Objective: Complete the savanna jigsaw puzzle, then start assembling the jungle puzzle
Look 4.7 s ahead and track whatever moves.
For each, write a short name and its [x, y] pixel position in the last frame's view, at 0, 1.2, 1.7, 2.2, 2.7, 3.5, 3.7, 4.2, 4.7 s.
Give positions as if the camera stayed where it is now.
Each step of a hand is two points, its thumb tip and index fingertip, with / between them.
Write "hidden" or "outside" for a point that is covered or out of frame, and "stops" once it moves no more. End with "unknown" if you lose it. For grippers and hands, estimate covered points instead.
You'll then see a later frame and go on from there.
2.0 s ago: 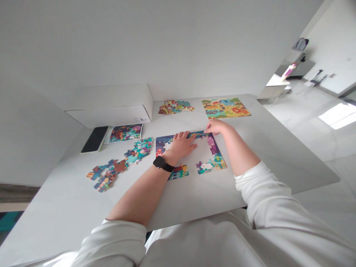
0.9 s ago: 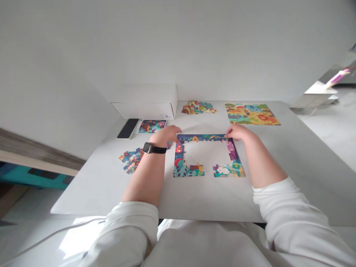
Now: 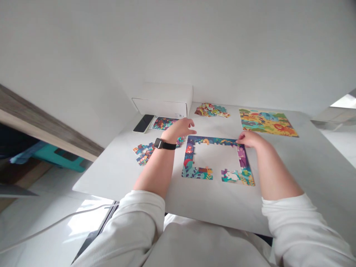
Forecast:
dark blue puzzle piece: hidden [150, 146] [149, 145] [153, 135] [154, 143] [156, 145] hidden hidden hidden
dark green puzzle piece: hidden hidden hidden hidden hidden [147, 153] [148, 146] [153, 148] hidden
dark multicolored puzzle piece: hidden hidden hidden hidden hidden hidden hidden [139, 156] [131, 157]
left hand: [194, 132]/[193, 128] [145, 147]/[145, 143] [148, 151]/[147, 145] [148, 136]/[147, 134] [155, 141]/[154, 139] [152, 154]/[150, 150] [144, 147]/[142, 147] [147, 159]/[144, 153] [137, 158]/[133, 159]
right hand: [236, 142]/[239, 142] [244, 155]/[246, 163] [242, 157]/[242, 162] [240, 158]/[241, 162] [238, 159]/[238, 163] [237, 160]/[235, 161] [237, 160]/[235, 161] [236, 160]/[234, 162] [194, 161]/[195, 166]

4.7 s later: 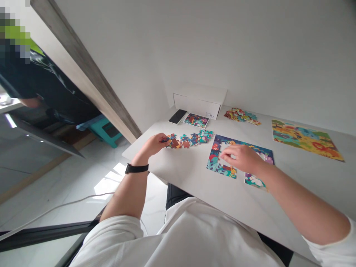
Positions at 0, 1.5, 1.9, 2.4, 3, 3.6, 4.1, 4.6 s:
dark multicolored puzzle piece: [166, 141] [163, 143] [167, 139] [169, 133] [167, 133] hidden hidden hidden
reddish brown puzzle piece: [185, 145] [196, 139] [195, 140] [195, 139] [188, 132] hidden hidden hidden
blue patterned puzzle piece: hidden hidden hidden hidden hidden [194, 140] [199, 135] [197, 138]
left hand: [171, 142]/[167, 143] [161, 140]/[163, 140] [163, 137]/[166, 135] [163, 133]/[166, 128] [173, 130]/[174, 132] [180, 137]/[182, 134] [189, 148]/[188, 143] [188, 144]/[189, 139]
right hand: [223, 155]/[222, 161] [196, 139]/[196, 138] [196, 139]/[196, 138] [196, 138]/[195, 137] [184, 134]/[182, 132] [193, 145]/[190, 140] [197, 132]/[198, 132] [197, 142]/[195, 135]

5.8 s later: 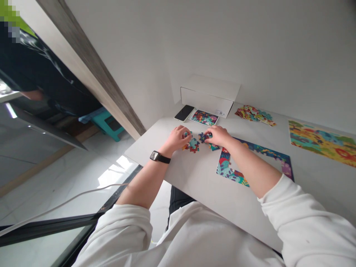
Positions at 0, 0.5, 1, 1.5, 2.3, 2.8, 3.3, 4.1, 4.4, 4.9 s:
green and purple edge puzzle piece: [215, 147] [215, 147] [215, 147] [215, 144] [265, 168] [259, 162] [260, 173] [251, 178] stops
left hand: [190, 136]/[191, 136] [195, 137]/[194, 136] [190, 132]/[190, 136] [191, 135]/[190, 133] [262, 163]/[253, 166] [252, 157]/[244, 162] [248, 165]/[246, 166] [245, 173]/[242, 171] stops
right hand: [205, 141]/[205, 136] [201, 133]/[202, 131] [209, 140]/[206, 137] [214, 144]/[212, 142] [265, 161]/[263, 158] [262, 170]/[260, 162] [267, 181]/[260, 175] [258, 187]/[252, 182] [257, 189]/[252, 183] [265, 184]/[257, 179]

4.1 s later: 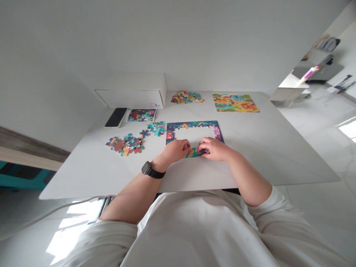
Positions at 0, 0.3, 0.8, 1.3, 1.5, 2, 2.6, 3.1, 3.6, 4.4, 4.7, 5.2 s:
left hand: [190, 150]/[189, 149] [192, 151]/[189, 149] [191, 152]/[188, 149] [191, 151]/[188, 149] [191, 151]/[188, 149] [191, 151]/[188, 149] [197, 157]/[199, 151] [197, 157]/[202, 155] [197, 157]/[201, 155] [182, 141]/[182, 138] [175, 141]/[173, 135] [173, 144]/[175, 139]
right hand: [203, 155]/[197, 154] [203, 157]/[198, 154] [207, 150]/[201, 150] [203, 151]/[201, 150] [201, 152]/[201, 150] [202, 153]/[201, 150] [206, 148]/[203, 147] [208, 147]/[204, 147] [208, 150]/[205, 148] [220, 140]/[222, 139] stops

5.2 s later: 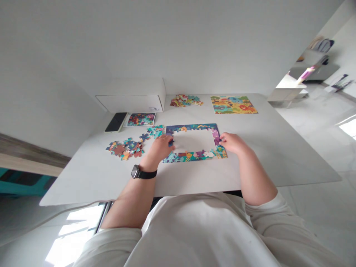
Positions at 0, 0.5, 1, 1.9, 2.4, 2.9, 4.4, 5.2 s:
turquoise and purple puzzle piece: hidden hidden hidden hidden [155, 133] [158, 131] [196, 136] [195, 136]
left hand: [173, 146]/[174, 142] [175, 145]/[177, 141] [183, 161]/[185, 145] [155, 137]/[154, 129] [156, 137]/[155, 132] [154, 134]/[153, 132] [194, 139]/[189, 134] [192, 137]/[187, 142]
right hand: [220, 143]/[219, 140] [222, 140]/[221, 138] [221, 156]/[216, 141] [216, 146]/[215, 138] [215, 154]/[212, 140] [214, 157]/[212, 140] [195, 142]/[197, 144] [219, 122]/[216, 128]

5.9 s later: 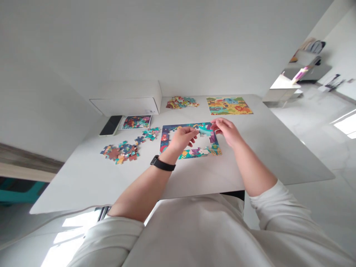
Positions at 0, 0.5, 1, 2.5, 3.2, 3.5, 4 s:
turquoise and purple puzzle piece: [205, 131] [205, 140] [207, 142] stops
left hand: [201, 131]/[195, 136] [198, 140]/[197, 144] [200, 148]/[202, 143] [204, 153]/[207, 150] [205, 154]/[206, 151] [196, 139]/[198, 141] [138, 127]/[141, 123]
right hand: [215, 120]/[212, 124] [206, 137]/[206, 137] [208, 140]/[208, 140] [211, 143]/[212, 143] [208, 146]/[212, 146] [208, 144]/[212, 146] [208, 142]/[211, 146]

